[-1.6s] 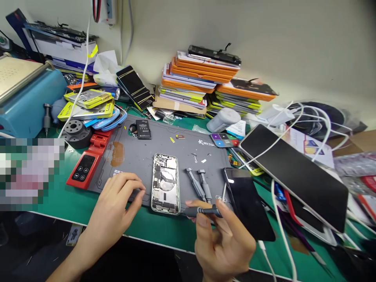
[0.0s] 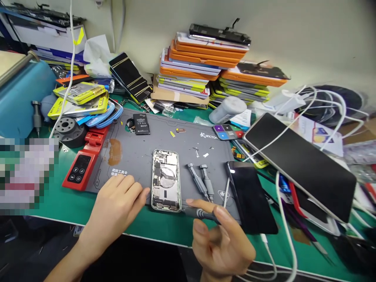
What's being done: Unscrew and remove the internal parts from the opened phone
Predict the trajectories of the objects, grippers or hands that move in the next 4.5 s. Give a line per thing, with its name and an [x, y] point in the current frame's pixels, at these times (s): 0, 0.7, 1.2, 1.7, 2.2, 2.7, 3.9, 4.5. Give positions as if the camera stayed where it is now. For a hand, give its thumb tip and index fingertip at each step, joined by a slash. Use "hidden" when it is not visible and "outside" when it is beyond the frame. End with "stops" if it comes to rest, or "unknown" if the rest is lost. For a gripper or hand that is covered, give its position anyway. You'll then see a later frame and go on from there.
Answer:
opened white phone: [166, 180] [166, 180] [166, 180] [166, 180] [167, 180] [167, 178] [165, 193] [164, 193]
gray precision screwdriver: [201, 213] [204, 219] [205, 216] [205, 214] [206, 212] [252, 178] [251, 193] [194, 203]
left hand: [145, 188]/[137, 202] [145, 189]/[137, 203] [144, 191]/[137, 204] [147, 193]/[148, 190] [152, 201]/[157, 188] [154, 206]/[157, 187] [159, 226]/[164, 211] [145, 197]/[157, 188]
right hand: [197, 216]/[213, 213] [205, 214]/[231, 227] [202, 212]/[228, 218] [200, 213]/[226, 215] [195, 211]/[222, 212] [243, 185]/[255, 180] [235, 191]/[242, 185] [184, 206]/[218, 198]

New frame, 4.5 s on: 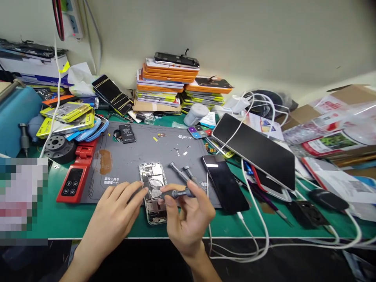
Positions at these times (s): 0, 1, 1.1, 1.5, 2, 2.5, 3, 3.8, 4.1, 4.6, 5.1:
gray precision screwdriver: [176, 193] [163, 206] [161, 198] [162, 200] [172, 207] [167, 202] [160, 203] [160, 206] [163, 205] [169, 204] [172, 196]
left hand: [138, 199]/[147, 189] [138, 202]/[144, 187] [138, 204]/[143, 194] [149, 203]/[145, 200] [147, 205]/[146, 205] [127, 196]/[130, 213] [128, 196]/[126, 214] [136, 197]/[137, 206] [143, 204]/[146, 204] [146, 206]/[147, 204] [147, 204]/[148, 203]
right hand: [171, 199]/[190, 184] [166, 207]/[168, 193] [164, 207]/[169, 192] [152, 202]/[171, 187] [161, 209]/[184, 201] [159, 206]/[173, 193] [156, 204]/[162, 195] [160, 211]/[160, 200] [164, 211]/[168, 196] [161, 209]/[177, 197] [168, 201]/[182, 182]

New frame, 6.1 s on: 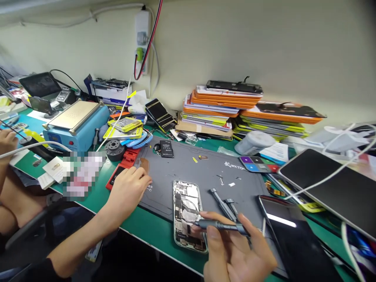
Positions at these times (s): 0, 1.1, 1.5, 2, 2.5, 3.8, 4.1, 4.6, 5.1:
opened white phone: [189, 215] [189, 215] [189, 215] [189, 215] [189, 215] [189, 215] [189, 209] [188, 203] [186, 201]
gray precision screwdriver: [219, 226] [219, 225] [219, 225] [218, 224] [217, 223] [223, 223] [219, 227] [202, 221] [197, 217]
left hand: [149, 180]/[148, 183] [153, 168]/[154, 170] [152, 168]/[155, 171] [150, 165]/[154, 167] [150, 164]/[153, 167] [163, 184]/[164, 179] [191, 245]/[180, 217] [184, 229]/[173, 213] [180, 223]/[174, 214]
right hand: [204, 228]/[233, 218] [208, 227]/[231, 216] [207, 227]/[230, 216] [208, 226]/[235, 216] [210, 225]/[235, 215] [214, 227]/[246, 217] [205, 228]/[234, 219] [190, 223]/[209, 212] [192, 223]/[204, 210]

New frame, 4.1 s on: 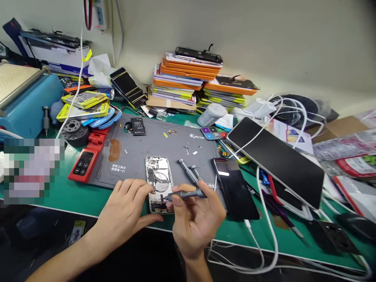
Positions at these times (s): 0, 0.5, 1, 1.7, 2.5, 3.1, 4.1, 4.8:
gray precision screwdriver: [185, 194] [171, 192] [167, 190] [163, 196] [165, 191] [174, 195] [168, 192] [184, 193]
left hand: [163, 215]/[152, 193] [156, 203]/[146, 191] [153, 199]/[147, 192] [150, 198]/[147, 194] [151, 196]/[150, 193] [139, 192]/[141, 199] [137, 189]/[138, 195] [148, 193]/[149, 195]
right hand: [174, 198]/[197, 185] [162, 197]/[177, 183] [163, 196]/[172, 183] [160, 203]/[168, 188] [158, 197]/[175, 182] [163, 197]/[183, 185] [161, 197]/[180, 183] [171, 197]/[199, 184]

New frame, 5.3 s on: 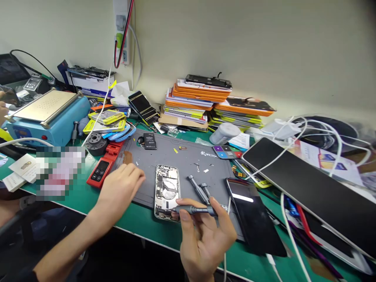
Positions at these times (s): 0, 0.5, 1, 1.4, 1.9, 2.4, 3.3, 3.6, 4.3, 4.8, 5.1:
gray precision screwdriver: [194, 209] [197, 209] [194, 207] [193, 207] [194, 209] [195, 203] [221, 186] [195, 189] stops
gray precision screwdriver: [207, 192] [207, 192] [207, 192] [207, 192] [207, 192] [207, 192] [207, 192] [208, 188] [209, 197] [202, 200] [208, 209]
left hand: [145, 180]/[143, 182] [137, 168]/[137, 173] [128, 169]/[138, 171] [134, 170]/[139, 172] [139, 169]/[141, 167] [159, 198]/[154, 201] [162, 212]/[159, 197] [161, 212]/[159, 198] [159, 211]/[159, 196] [161, 212]/[159, 199] [162, 213]/[159, 199]
right hand: [182, 214]/[210, 202] [180, 213]/[206, 200] [181, 213]/[203, 199] [181, 214]/[206, 200] [180, 212]/[210, 203] [191, 211]/[222, 201] [225, 192]/[220, 187] [209, 186]/[207, 183] [212, 202]/[231, 184] [199, 206]/[211, 190] [200, 209]/[212, 198]

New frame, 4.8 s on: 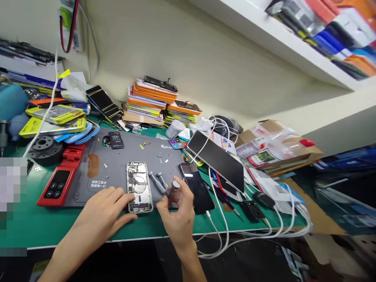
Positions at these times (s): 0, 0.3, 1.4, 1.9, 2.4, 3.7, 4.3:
gray precision screwdriver: [170, 190] [174, 196] [151, 194] [155, 200] [161, 200] [159, 210] [177, 206]
left hand: [137, 212]/[133, 200] [139, 214]/[134, 200] [129, 199]/[134, 194] [135, 204]/[135, 201] [141, 204]/[138, 207] [133, 197]/[132, 202] [147, 206]/[144, 209]
right hand: [168, 195]/[175, 180] [169, 198]/[177, 186] [148, 203]/[158, 191] [160, 208]/[163, 189] [159, 204]/[172, 187] [162, 214]/[166, 199] [163, 204]/[188, 194]

